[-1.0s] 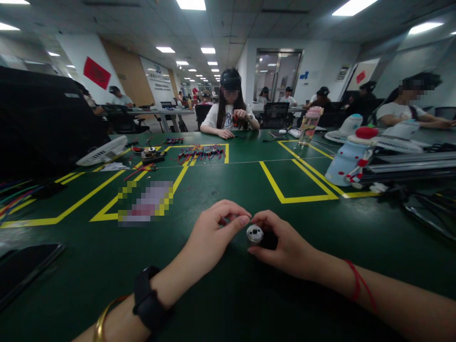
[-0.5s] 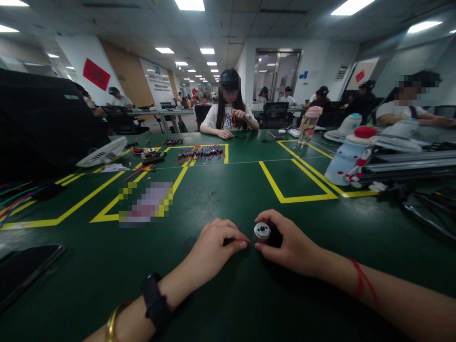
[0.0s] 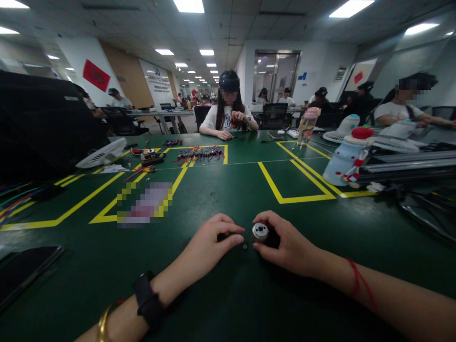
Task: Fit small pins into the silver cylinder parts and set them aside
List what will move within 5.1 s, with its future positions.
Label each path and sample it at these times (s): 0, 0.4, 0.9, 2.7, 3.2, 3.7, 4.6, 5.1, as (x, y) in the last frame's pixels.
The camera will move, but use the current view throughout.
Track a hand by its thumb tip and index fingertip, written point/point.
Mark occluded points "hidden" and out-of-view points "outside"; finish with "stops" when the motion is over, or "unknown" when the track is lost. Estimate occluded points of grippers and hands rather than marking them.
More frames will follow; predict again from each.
silver cylindrical motor: (260, 234) (258, 236) (379, 207) (376, 211) (376, 211) (378, 208) (305, 223) (249, 241)
small metal pin sleeve: (245, 247) (245, 247) (245, 247) hidden hidden hidden hidden (249, 233)
left hand: (240, 236)/(245, 234) (177, 212)/(182, 214) (182, 213)/(185, 218) (181, 216)/(183, 219) (181, 216)/(184, 220) (182, 216)/(184, 220) (186, 216)/(187, 221) (196, 220)/(199, 222)
right hand: (258, 247)/(254, 226) (255, 250)/(250, 229) (364, 206)/(376, 200) (385, 200)/(392, 202) unknown

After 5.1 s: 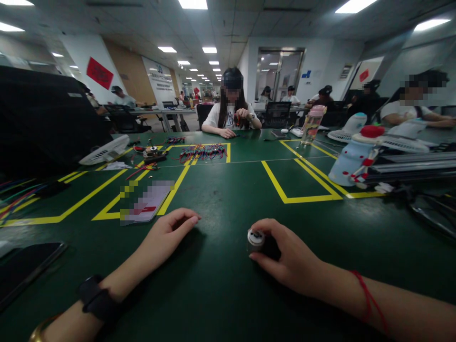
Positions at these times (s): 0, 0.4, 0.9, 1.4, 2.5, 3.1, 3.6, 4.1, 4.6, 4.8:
silver cylindrical motor: (255, 241) (256, 240) (260, 236) (291, 225) (382, 208) (382, 208) (382, 208) (385, 208) (385, 208) (369, 205)
small metal pin sleeve: (255, 234) (259, 234) (250, 242) (249, 246) hidden hidden hidden hidden hidden hidden
left hand: (200, 219)/(203, 221) (258, 231)/(262, 235) (247, 241)/(252, 245) (211, 223)/(217, 227) (182, 223)/(185, 228) (185, 227)/(187, 231) stops
right hand: (258, 258)/(254, 228) (255, 260)/(252, 233) (262, 252)/(260, 233) (291, 232)/(288, 213) (314, 209)/(313, 207) (395, 198)/(401, 199) (391, 200)/(400, 201) (379, 205)/(389, 198) (377, 212)/(392, 202) (363, 211)/(375, 197)

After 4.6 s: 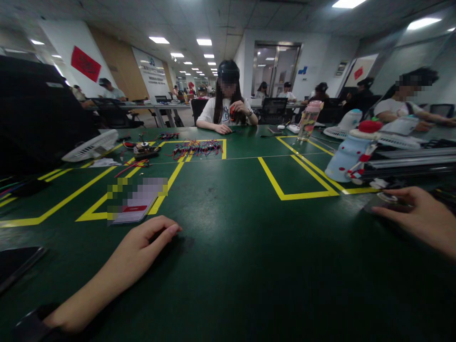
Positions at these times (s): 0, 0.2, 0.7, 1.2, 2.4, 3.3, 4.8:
silver cylindrical motor: (379, 203) (365, 200) (254, 238) (254, 238) (264, 231) (387, 200) (390, 202)
small metal pin sleeve: hidden hidden hidden (254, 230) (248, 249) (248, 249) hidden
left hand: (178, 230)/(180, 233) (180, 228)/(183, 232) (177, 226)/(179, 231) (254, 227)/(261, 228) (243, 241)/(249, 233) (167, 214)/(172, 217) (166, 215)/(170, 219)
right hand: (372, 207)/(386, 196) (359, 207)/(370, 193) (257, 253)/(249, 229) (257, 254)/(250, 227) (266, 246)/(261, 227) (361, 202)/(375, 183) (403, 192)/(414, 194)

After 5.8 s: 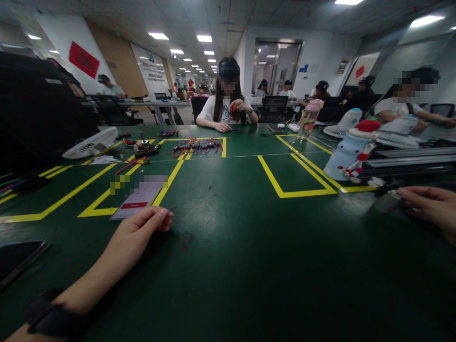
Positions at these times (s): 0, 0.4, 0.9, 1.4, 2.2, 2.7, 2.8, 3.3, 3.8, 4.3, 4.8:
silver cylindrical motor: (387, 201) (387, 201) (300, 209) (254, 235) (263, 232) (264, 231) (264, 231) (328, 199) (372, 206) (377, 202) (377, 202)
small metal pin sleeve: hidden hidden hidden (254, 227) (246, 238) (250, 242) (250, 242) (250, 242) (250, 242) hidden hidden
left hand: (168, 212)/(172, 216) (168, 212)/(171, 216) (170, 211)/(173, 217) (185, 218)/(188, 219) (244, 237)/(250, 235) (248, 243)/(253, 236) (248, 243)/(253, 238) (184, 211)/(189, 209) (162, 212)/(167, 213) (154, 211)/(154, 209) (158, 213)/(158, 211)
right hand: (399, 195)/(401, 193) (396, 194)/(397, 193) (306, 219)/(308, 199) (256, 259)/(254, 217) (265, 248)/(261, 225) (266, 245)/(263, 225) (266, 245)/(263, 225) (324, 206)/(327, 188) (344, 207)/(354, 186) (280, 217)/(277, 215) (393, 194)/(396, 196)

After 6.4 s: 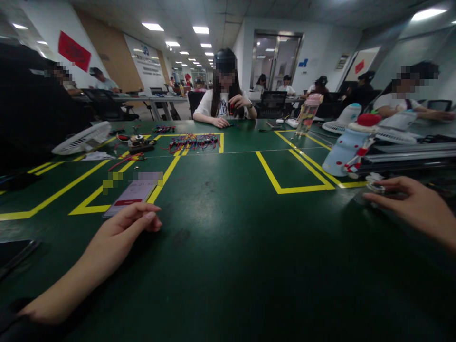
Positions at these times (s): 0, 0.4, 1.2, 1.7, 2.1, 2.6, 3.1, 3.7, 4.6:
silver cylindrical motor: (370, 195) (361, 195) (253, 231) (253, 232) (257, 230) (264, 226) (319, 194) (370, 197) (370, 197)
small metal pin sleeve: hidden hidden (253, 225) (254, 223) (259, 225) (249, 238) (247, 240) (247, 240) hidden
left hand: (157, 215)/(159, 211) (158, 214)/(160, 211) (215, 221)/(222, 218) (251, 216)/(253, 221) (259, 226)/(264, 225) (246, 239)/(251, 237) (173, 208)/(177, 212) (166, 209)/(169, 215) (161, 211)/(166, 214)
right hand: (366, 196)/(379, 187) (355, 200)/(367, 189) (254, 251)/(251, 220) (255, 250)/(251, 224) (256, 249)/(252, 223) (265, 240)/(262, 218) (315, 203)/(319, 185) (298, 232)/(288, 212) (383, 185)/(388, 185)

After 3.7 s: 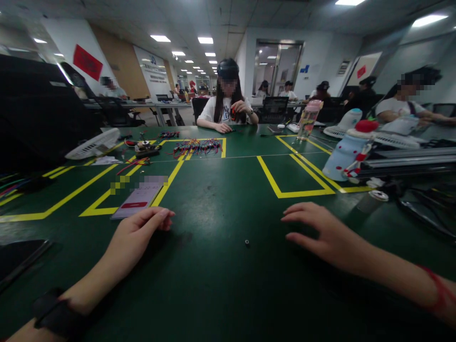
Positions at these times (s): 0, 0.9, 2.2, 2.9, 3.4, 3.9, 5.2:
silver cylindrical motor: (371, 202) (371, 202) (368, 202) (292, 215) (250, 230) (251, 232) (314, 204)
small metal pin sleeve: (247, 243) hidden hidden hidden (251, 223) (253, 223) (248, 242)
left hand: (170, 212)/(173, 217) (166, 213)/(170, 217) (163, 215)/(168, 217) (174, 216)/(177, 220) (200, 226)/(206, 221) (254, 221)/(256, 226) (184, 205)/(188, 213)
right hand: (297, 236)/(288, 216) (383, 190)/(389, 191) (373, 201)/(379, 194) (299, 225)/(297, 205) (253, 245)/(251, 220) (250, 248)/(251, 217) (313, 208)/(315, 192)

